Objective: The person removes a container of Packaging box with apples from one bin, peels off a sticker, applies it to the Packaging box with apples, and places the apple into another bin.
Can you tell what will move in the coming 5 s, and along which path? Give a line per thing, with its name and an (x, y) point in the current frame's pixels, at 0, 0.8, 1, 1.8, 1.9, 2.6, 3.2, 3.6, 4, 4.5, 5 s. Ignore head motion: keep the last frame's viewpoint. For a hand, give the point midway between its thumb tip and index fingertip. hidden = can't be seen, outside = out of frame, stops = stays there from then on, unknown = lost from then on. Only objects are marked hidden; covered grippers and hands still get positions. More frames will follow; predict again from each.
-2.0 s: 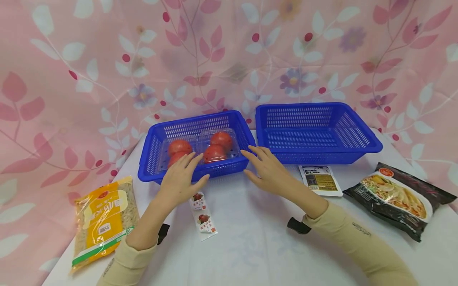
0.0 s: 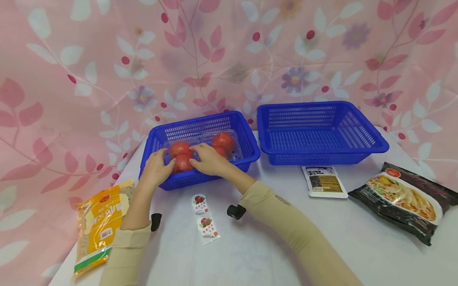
clear plastic box of red apples: (180, 155) (180, 154) (180, 154) (182, 154) (182, 154) (182, 154) (182, 153) (182, 151) (182, 149) (182, 142) (185, 137)
left hand: (168, 154) (169, 155) (170, 155) (173, 153) (174, 152) (173, 154) (175, 154) (174, 152) (173, 150) (175, 143) (178, 138)
right hand: (187, 155) (184, 152) (185, 153) (185, 153) (185, 153) (185, 153) (184, 154) (184, 151) (186, 147) (187, 141) (190, 134)

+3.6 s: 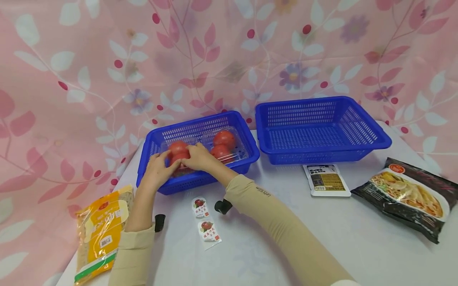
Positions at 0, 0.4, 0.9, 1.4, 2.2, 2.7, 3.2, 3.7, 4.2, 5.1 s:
clear plastic box of red apples: (180, 154) (179, 152) (178, 145) (182, 139) (200, 138) (221, 148) (236, 160) (257, 173) (269, 190) (274, 212)
left hand: (172, 155) (170, 153) (172, 146) (175, 140) (197, 146) (216, 162) (234, 179) (252, 197) (264, 218) (266, 237)
right hand: (181, 154) (184, 150) (185, 143) (187, 137) (208, 138) (231, 150) (248, 164) (268, 185) (281, 206) (285, 225)

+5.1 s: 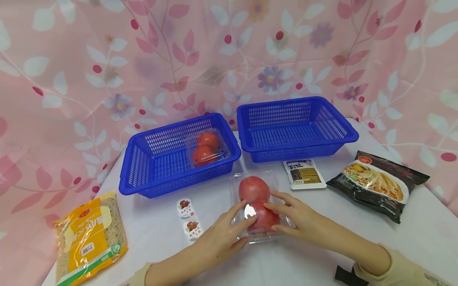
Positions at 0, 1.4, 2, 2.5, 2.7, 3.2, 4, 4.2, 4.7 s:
white sticker backing sheet: (190, 220) (190, 220) (190, 220) (190, 220) (190, 220) (195, 217) (195, 214) (194, 212) (197, 207)
fruit label sticker: (185, 208) (185, 208) (185, 208) (185, 208) (185, 208) (187, 208) (189, 205) (189, 204) (197, 201)
left hand: (251, 230) (237, 227) (200, 210) (185, 207) (190, 213) (187, 213) (187, 215) (187, 214) (189, 211)
right hand: (267, 217) (270, 209) (269, 210) (261, 218) (257, 220) (255, 223) (255, 227) stops

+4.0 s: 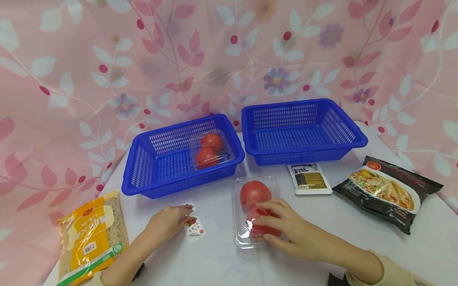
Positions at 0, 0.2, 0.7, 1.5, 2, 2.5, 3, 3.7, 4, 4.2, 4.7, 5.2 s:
white sticker backing sheet: (193, 222) (192, 221) (194, 217) (209, 210) (232, 211) (242, 207) (245, 207) (244, 209) (244, 209) (240, 213) (223, 211) (208, 229)
fruit label sticker: (190, 209) (190, 208) (198, 205) (215, 192) (243, 194) (252, 196) (252, 200) (253, 201) (253, 199) (255, 197) (254, 199) (262, 195)
left hand: (189, 217) (188, 216) (191, 213) (209, 214) (237, 217) (245, 217) (246, 217) (246, 209) (244, 211) (241, 210) (223, 215) (207, 222)
right hand: (257, 233) (257, 234) (256, 234) (252, 224) (253, 196) (257, 191) (259, 192) (257, 203) (258, 204) (259, 202) (263, 196) (269, 191)

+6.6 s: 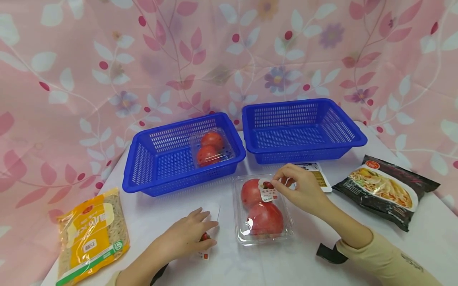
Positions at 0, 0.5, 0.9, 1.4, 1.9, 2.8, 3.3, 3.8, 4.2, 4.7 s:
white sticker backing sheet: (208, 236) (207, 253) stops
fruit label sticker: (268, 190) (263, 195) stops
left hand: (215, 235) (239, 217) (254, 215) (255, 214) (256, 215) (257, 222) (255, 223) (257, 221) (259, 219) (261, 219)
right hand: (272, 184) (267, 188) (266, 189) (263, 187) (263, 188) (261, 189) (259, 193) (261, 197) (265, 202) (264, 203)

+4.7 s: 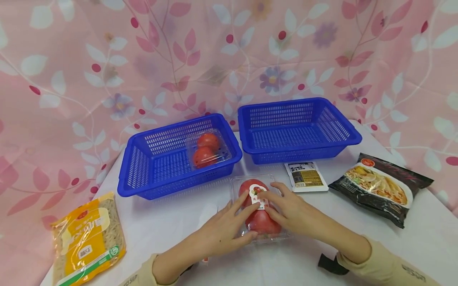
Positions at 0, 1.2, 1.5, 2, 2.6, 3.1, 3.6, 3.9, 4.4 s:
clear plastic box of red apples: (260, 208) (262, 202) (265, 191) (273, 173) (280, 153) (286, 139) (295, 134) (298, 128) (299, 121)
fruit label sticker: (258, 196) (262, 189) (267, 180) (273, 161) (282, 141) (289, 128) (296, 121) (299, 115) (298, 108)
left hand: (259, 219) (263, 216) (265, 212) (270, 190) (280, 164) (287, 147) (295, 136) (298, 129) (299, 118)
right hand: (261, 203) (262, 196) (267, 188) (274, 171) (284, 148) (291, 135) (298, 126) (301, 119) (302, 111)

